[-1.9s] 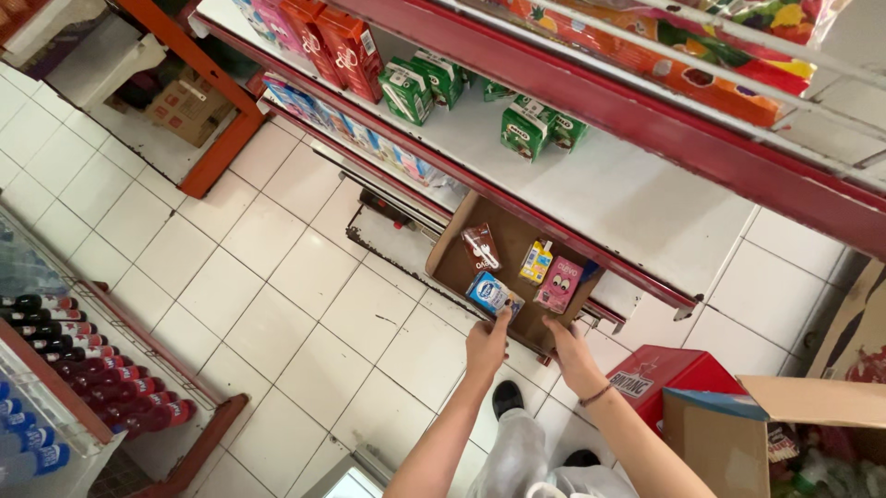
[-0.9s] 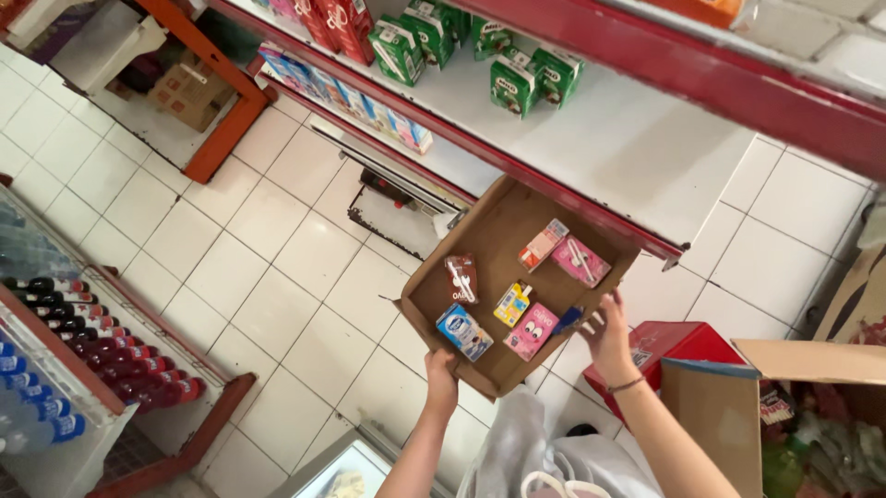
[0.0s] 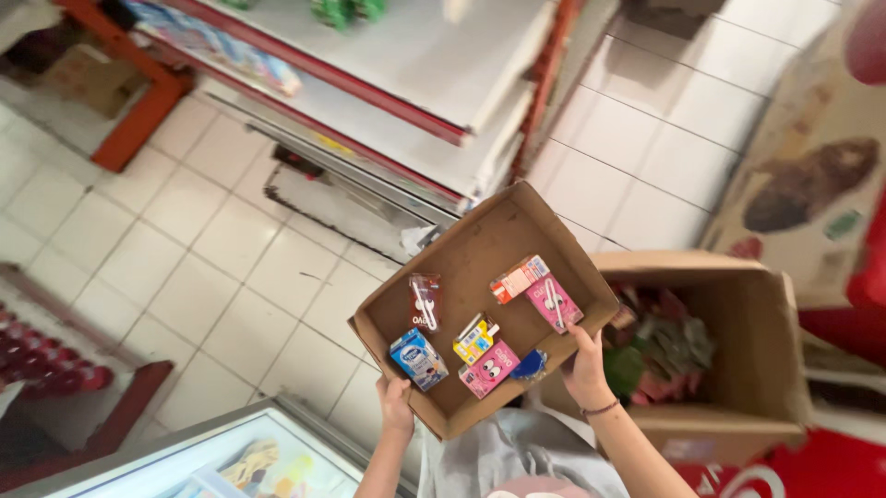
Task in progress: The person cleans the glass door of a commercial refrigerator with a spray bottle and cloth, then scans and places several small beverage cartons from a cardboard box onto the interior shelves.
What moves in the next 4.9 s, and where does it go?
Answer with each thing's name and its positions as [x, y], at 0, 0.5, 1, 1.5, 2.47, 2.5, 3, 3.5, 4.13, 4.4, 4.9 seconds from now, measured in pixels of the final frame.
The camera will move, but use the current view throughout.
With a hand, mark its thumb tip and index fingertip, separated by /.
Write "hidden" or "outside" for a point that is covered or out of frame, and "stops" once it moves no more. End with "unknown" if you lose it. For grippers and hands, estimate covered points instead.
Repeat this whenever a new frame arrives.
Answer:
shallow cardboard tray with drink cartons: [485, 310] [545, 334] [580, 340] [612, 359] [693, 379] [693, 379] [679, 399] [658, 415] [561, 452] [569, 446] outside
large cardboard box: [678, 353] [678, 353] [678, 353] [621, 358] [722, 403] [721, 405] [703, 420] [678, 435] [571, 466] [584, 456] outside
left hand: [402, 381]/[396, 367] [444, 364]/[456, 353] [483, 375]/[495, 369] [523, 393]/[526, 379] [590, 388]/[572, 373] [583, 393]/[565, 381] [565, 443]/[554, 451] [553, 481]/[540, 491] outside outside outside
right hand: [572, 326]/[581, 304] [635, 377]/[623, 364] [677, 384]/[663, 377] [735, 363]/[745, 346] [801, 395]/[829, 385] [806, 401]/[834, 392] [803, 441]/[812, 446] [784, 439]/[794, 440] [657, 412]/[661, 404] [669, 401]/[676, 393] [614, 381]/[599, 364]

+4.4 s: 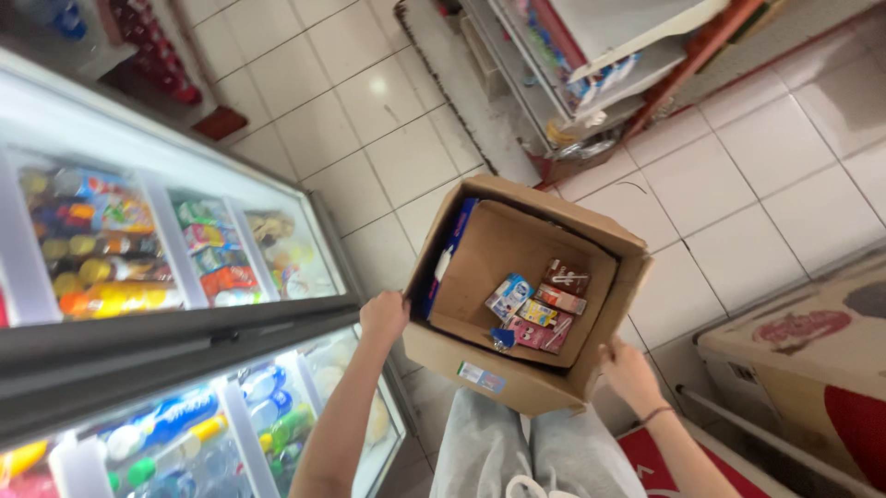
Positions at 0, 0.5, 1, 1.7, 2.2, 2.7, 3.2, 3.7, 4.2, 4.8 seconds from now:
shallow cardboard tray with drink cartons: [521, 285] [503, 317] [494, 332] [486, 363] [480, 370] [461, 370] [406, 379] stops
large cardboard box: [526, 293] [499, 328] [500, 336] [482, 368] [485, 368] [462, 372] [385, 384] stops
glass refrigerator door: [166, 228] [166, 228] [166, 228] [166, 228] [166, 228] [166, 228] [166, 228] [89, 177] [75, 169] [163, 167]
left hand: [407, 302]/[397, 308] [441, 376]/[441, 395] [438, 375]/[444, 387] [410, 374]/[413, 387] [409, 376]/[411, 389] [394, 373]/[393, 384] [104, 434]/[64, 422] [59, 443]/outside [11, 448]/outside [26, 487]/[21, 490]
right hand: [602, 344]/[609, 349] [596, 291]/[602, 274] [596, 287]/[593, 282] [595, 369]/[597, 363] [600, 388]/[599, 382] [579, 379]/[579, 371] [209, 360]/[195, 312] [130, 357]/[122, 332] [123, 362]/[119, 342] [223, 374]/[229, 325]

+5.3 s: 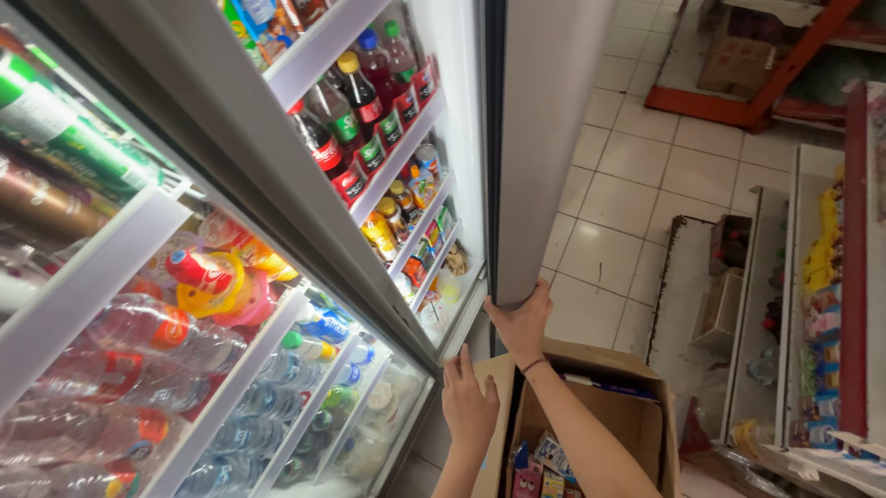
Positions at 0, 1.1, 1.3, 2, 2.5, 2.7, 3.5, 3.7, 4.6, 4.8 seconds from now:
shallow cardboard tray with drink cartons: [588, 445] [588, 445] [638, 463] [620, 478] [639, 481] [643, 468] [629, 429] [637, 422] [597, 377] [586, 358]
large cardboard box: [579, 432] [619, 460] [628, 461] [621, 469] [643, 474] [649, 469] [626, 424] [637, 417] [587, 371] [579, 352]
glass refrigerator door: [533, 152] [614, 171] [622, 178] [687, 180] [717, 187] [716, 194] [668, 175] [657, 159] [618, 139] [613, 135]
left hand: [489, 378]/[461, 347] [596, 280]/[585, 261] [616, 272]/[601, 254] [684, 265]/[666, 262] [687, 262]/[668, 262] [685, 262]/[667, 263] [705, 225]/[686, 225] [709, 221]/[688, 220] [716, 231]/[691, 229] [723, 230]/[697, 228]
right hand: [486, 299]/[525, 278] [644, 382]/[632, 353] [647, 380]/[634, 353] [639, 386]/[624, 367] [646, 383]/[628, 367] [645, 379]/[630, 358] [708, 440]/[724, 428] [718, 429]/[728, 422] [663, 390]/[667, 386] [653, 367]/[659, 363]

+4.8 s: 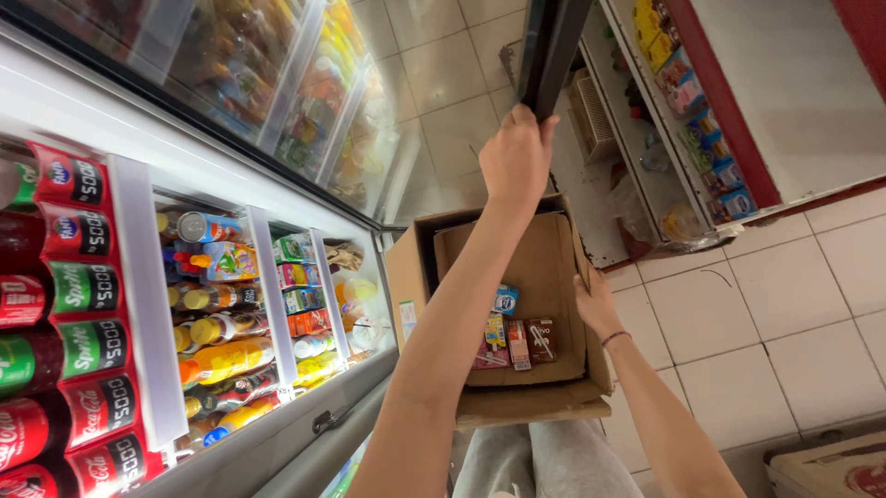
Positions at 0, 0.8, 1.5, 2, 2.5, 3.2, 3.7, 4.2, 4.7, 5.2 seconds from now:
shallow cardboard tray with drink cartons: [515, 302] [497, 282] [500, 272] [500, 265] [486, 236] [470, 214] [469, 213] [464, 218] [460, 214] [451, 201]
large cardboard box: [504, 311] [488, 293] [491, 287] [501, 274] [486, 246] [471, 221] [471, 217] [467, 222] [461, 223] [454, 209]
glass refrigerator door: [339, 97] [339, 74] [370, 51] stops
left hand: [555, 117]/[528, 131] [546, 73]/[521, 86] [436, 296]/[394, 294] [430, 320]/[418, 313] [421, 290]/[411, 286] [404, 262]/[396, 256] [405, 261]/[398, 259] [398, 262]/[391, 261] [389, 253]/[385, 255] [391, 252]/[382, 254]
right hand: [578, 276]/[580, 264] [554, 239]/[559, 223] [556, 234]/[557, 219] [553, 224]/[554, 216] [536, 189]/[538, 185] [529, 178]/[533, 165] [528, 174]/[534, 169] [525, 179]/[531, 169] [518, 178]/[523, 176] [508, 159]/[513, 159]

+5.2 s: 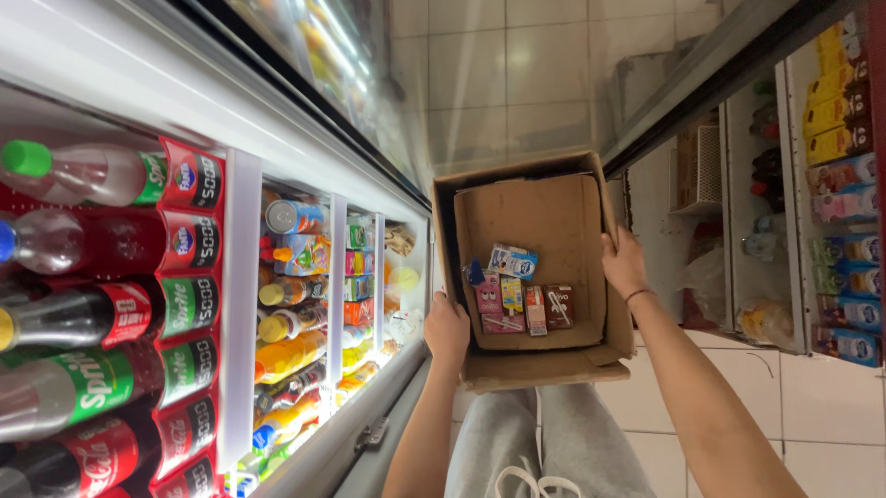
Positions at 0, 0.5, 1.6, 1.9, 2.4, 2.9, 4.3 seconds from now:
shallow cardboard tray with drink cartons: [532, 263] [528, 271] [518, 275] [533, 275] [530, 282] [528, 260] [707, 301]
large cardboard box: [532, 271] [514, 279] [505, 279] [519, 257] stops
left hand: [457, 304]/[447, 301] [493, 325]/[477, 317] [469, 288]/[437, 278] [462, 261]/[445, 250] [451, 275]/[439, 246] [422, 266]/[404, 239] [606, 295]/[596, 262]
right hand: [606, 236]/[610, 234] [594, 246]/[600, 242] [591, 250]/[605, 222] [606, 260]/[615, 230] [606, 278]/[613, 249] [585, 273]/[586, 246] [793, 317]/[790, 300]

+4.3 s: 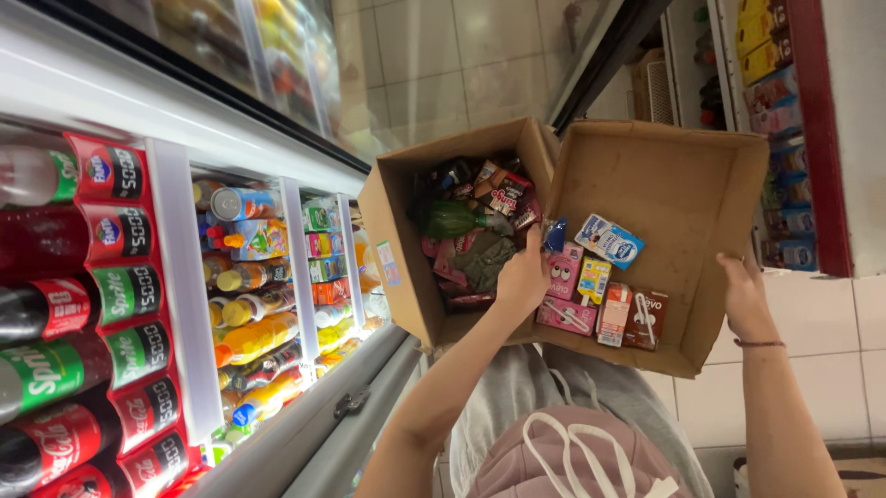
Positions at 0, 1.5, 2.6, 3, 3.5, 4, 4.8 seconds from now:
shallow cardboard tray with drink cartons: [644, 249] [635, 253] [648, 255] [642, 257] [611, 258] [611, 253] [617, 252]
green spray bottle: [457, 219] [526, 239] [699, 212] stops
gray-green cloth: [487, 260] [487, 260] [487, 260] [487, 260] [487, 260] [490, 255] [558, 274]
left hand: [547, 256]/[535, 225] [521, 264]/[516, 254] [558, 269]/[542, 239] [537, 268]/[533, 245] [520, 280]/[513, 257] [494, 277]/[471, 237] [535, 285]/[520, 267]
right hand: [724, 254]/[723, 238] [722, 259]/[742, 228] [729, 260]/[750, 227] [641, 276]/[653, 250] [545, 200]/[534, 200] [551, 199]/[535, 195] [527, 196]/[531, 196]

